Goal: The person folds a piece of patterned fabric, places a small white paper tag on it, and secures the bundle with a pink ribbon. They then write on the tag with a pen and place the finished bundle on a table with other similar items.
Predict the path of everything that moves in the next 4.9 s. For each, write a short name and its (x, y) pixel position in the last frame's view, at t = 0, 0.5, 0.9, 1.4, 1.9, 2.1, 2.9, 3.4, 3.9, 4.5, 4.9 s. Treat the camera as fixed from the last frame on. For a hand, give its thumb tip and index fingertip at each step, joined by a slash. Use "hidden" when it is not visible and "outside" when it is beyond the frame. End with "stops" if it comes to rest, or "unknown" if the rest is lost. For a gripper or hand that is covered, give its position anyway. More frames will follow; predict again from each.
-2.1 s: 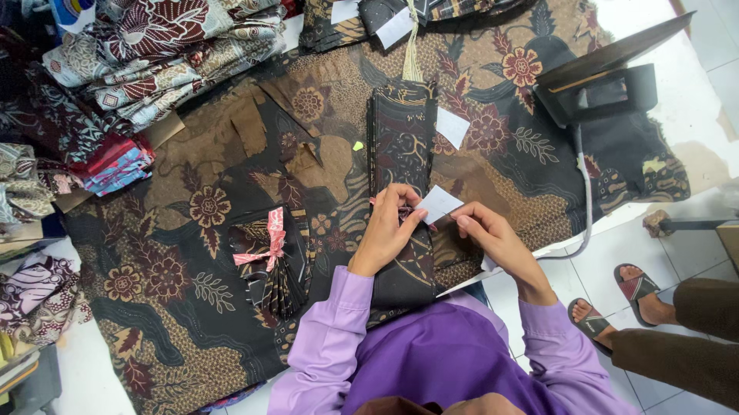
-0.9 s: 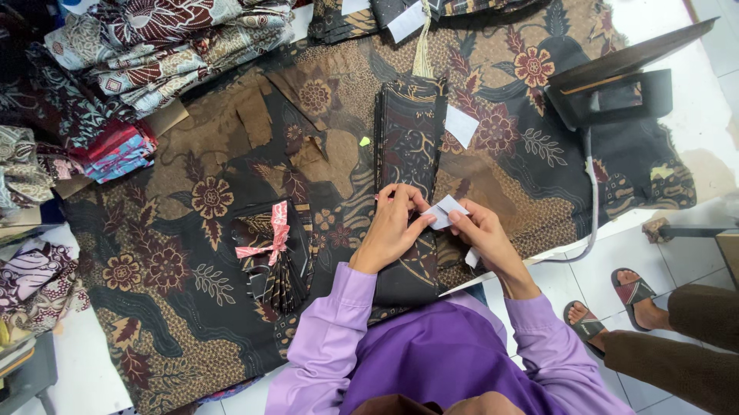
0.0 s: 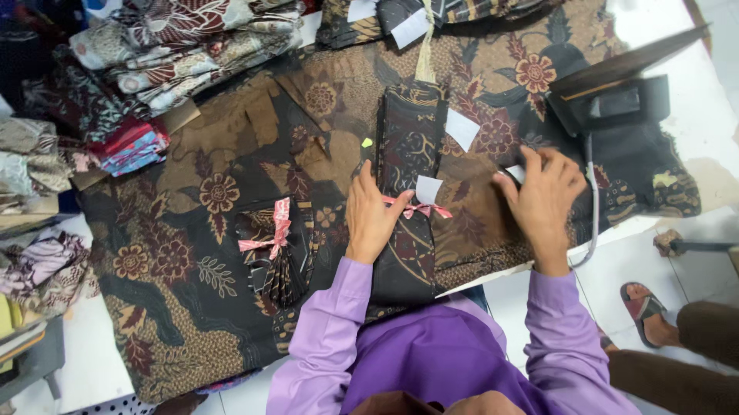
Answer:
long dark fabric bundle with pink ribbon: (408, 194) (374, 153) (305, 133) (295, 142) stops
small white paper tag: (427, 189) (403, 166) (324, 128) (304, 127) stops
white paper tag: (462, 129) (464, 128) (433, 186) (400, 204) stops
black pen: hidden (418, 151) (418, 151) (363, 146) (369, 201) (370, 205) (362, 191) (375, 187) (381, 181) (388, 179) (393, 178)
red and green thread snips: (520, 180) (536, 190) stops
left hand: (411, 196)/(368, 165) (372, 170)/(347, 144) (298, 135)/(242, 110) (442, 258)/(419, 215) (431, 271)/(416, 224) stops
right hand: (498, 176)/(523, 150) (469, 138)/(479, 119) (449, 180)/(447, 178) (406, 152)/(413, 136) (414, 199)/(421, 191) (409, 207)/(419, 202) (406, 209)/(415, 206) (408, 207)/(419, 205) stops

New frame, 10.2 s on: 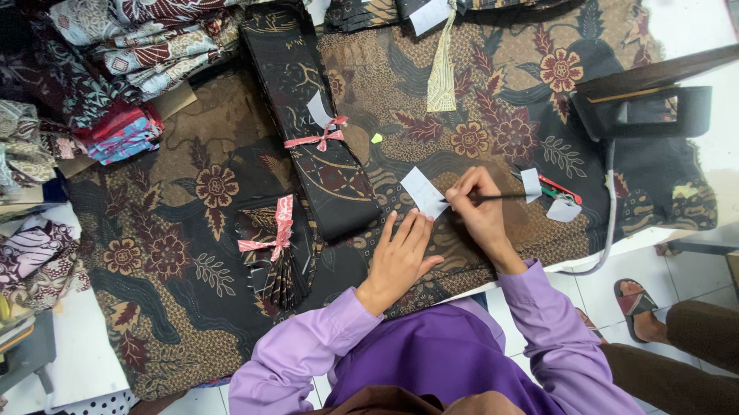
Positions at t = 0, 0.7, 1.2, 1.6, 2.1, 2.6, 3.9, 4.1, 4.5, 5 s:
white paper tag: (424, 193) (424, 193) (427, 201) (426, 196) (416, 213) (414, 211) (413, 211) (413, 213) (406, 214) (406, 214)
black pen: (490, 197) (536, 142) (489, 112) stops
narrow patterned fabric strip: hidden hidden hidden hidden hidden (239, 379) outside outside (215, 405) (473, 273)
left hand: (441, 259)/(428, 217) (440, 257)/(428, 217) (443, 260)/(431, 222) (441, 251)/(430, 221) (302, 325)/(289, 330) (213, 378)/(209, 378) outside outside outside (399, 378)/(408, 368)
right hand: (449, 191)/(462, 192) (520, 166)/(544, 158) (427, 184)/(432, 156) (420, 180)/(423, 162) (418, 185)/(417, 179) (407, 181)/(413, 177) (407, 189)/(409, 182) (407, 192)/(409, 183) (355, 293)/(354, 301) (544, 178)/(505, 166)

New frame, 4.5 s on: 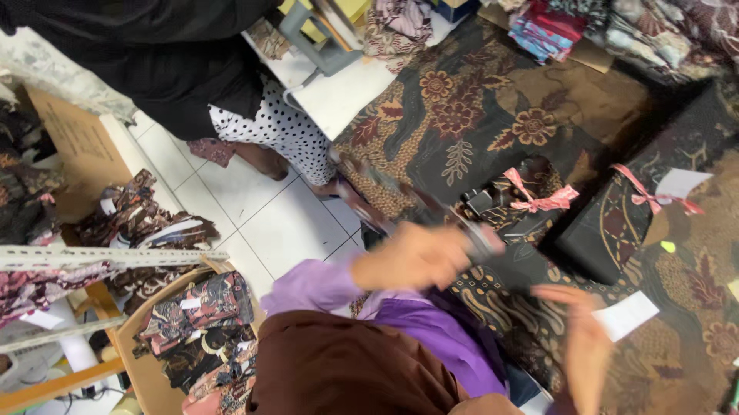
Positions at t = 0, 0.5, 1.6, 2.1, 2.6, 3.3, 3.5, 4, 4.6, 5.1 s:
white paper tag: (626, 316) (626, 316) (626, 316) (626, 316) (626, 316) (626, 316) (626, 316) (639, 337) outside outside
black pen: outside outside outside hidden hidden (497, 84) (497, 84) hidden hidden hidden
narrow patterned fabric strip: (445, 219) outside (642, 398) (642, 398) (642, 398) (656, 413) outside outside outside outside
left hand: (441, 270)/(460, 255) (461, 371)/(470, 375) (632, 337)/(691, 310) (514, 149)/(517, 147) (420, 62)/(424, 52) (590, 218)/(612, 207) (631, 278)/(659, 266) (683, 331)/(702, 321) outside outside
right hand: (580, 304)/(544, 302) outside outside (676, 349)/outside (663, 376)/(688, 365) (693, 389)/(713, 379) (654, 361)/(674, 344) outside outside outside

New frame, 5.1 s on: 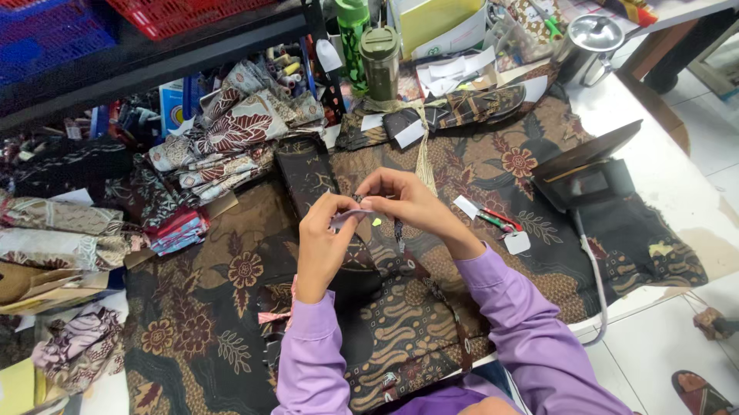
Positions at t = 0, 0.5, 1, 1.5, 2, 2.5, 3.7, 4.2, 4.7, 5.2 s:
white paper tag: (350, 216) (348, 221) (346, 221) (359, 223) (354, 221) (355, 225) (353, 229) (360, 241) hidden hidden
narrow patterned fabric strip: (418, 271) (419, 267) (421, 273) (435, 277) (440, 278) (428, 276) (398, 294) (403, 293) (397, 296) (388, 295)
left hand: (358, 214)/(352, 207) (353, 217)/(343, 212) (348, 221)/(341, 213) (359, 224)/(355, 216) (352, 223)/(349, 218) (357, 227)/(354, 221) (347, 216)/(341, 216) (360, 233)/(355, 223) (347, 244)/(340, 237) (335, 245)/(330, 237)
right hand: (367, 203)/(362, 196) (363, 217)/(358, 212) (360, 219)/(359, 213) (366, 223)/(368, 219) (362, 228)/(367, 216) (368, 224)/(365, 221) (355, 252)/(345, 243) (362, 214)/(358, 213) (360, 216)/(359, 215) (353, 233)/(347, 225)

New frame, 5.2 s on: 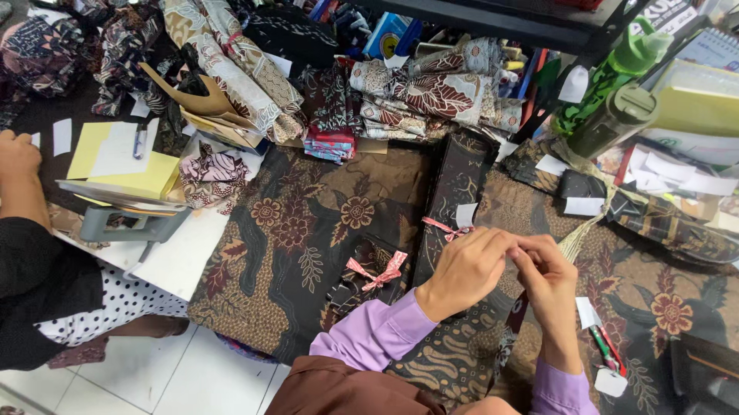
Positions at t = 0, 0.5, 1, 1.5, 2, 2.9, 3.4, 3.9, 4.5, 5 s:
white paper tag: hidden hidden hidden hidden (729, 393) (474, 338) (474, 338) (475, 318) (457, 322) (465, 289)
narrow patterned fabric strip: (509, 332) (502, 342) (541, 382) (505, 407) (558, 400) (521, 357) (577, 405) (582, 410) (566, 384) outside
small dark fabric bundle with pink ribbon: (369, 277) (369, 277) (369, 277) (369, 277) (388, 279) (424, 312) (591, 386) (598, 371) stops
left hand: (503, 254)/(508, 247) (511, 263)/(521, 247) (561, 340)/(589, 338) (537, 373)/(533, 364) (378, 264)/(357, 241) (390, 307)/(398, 295) (532, 364)/(534, 333) (500, 335)/(507, 332) (479, 338)/(479, 334) (469, 323)/(471, 319)
right hand: (513, 252)/(511, 239) (530, 251)/(523, 250) (595, 345)/(580, 354) (553, 377)/(543, 363) (724, 411)/(716, 410) (524, 371)/(538, 346) (568, 407)/(581, 401) outside (552, 373)/(562, 364) (558, 357)/(568, 342)

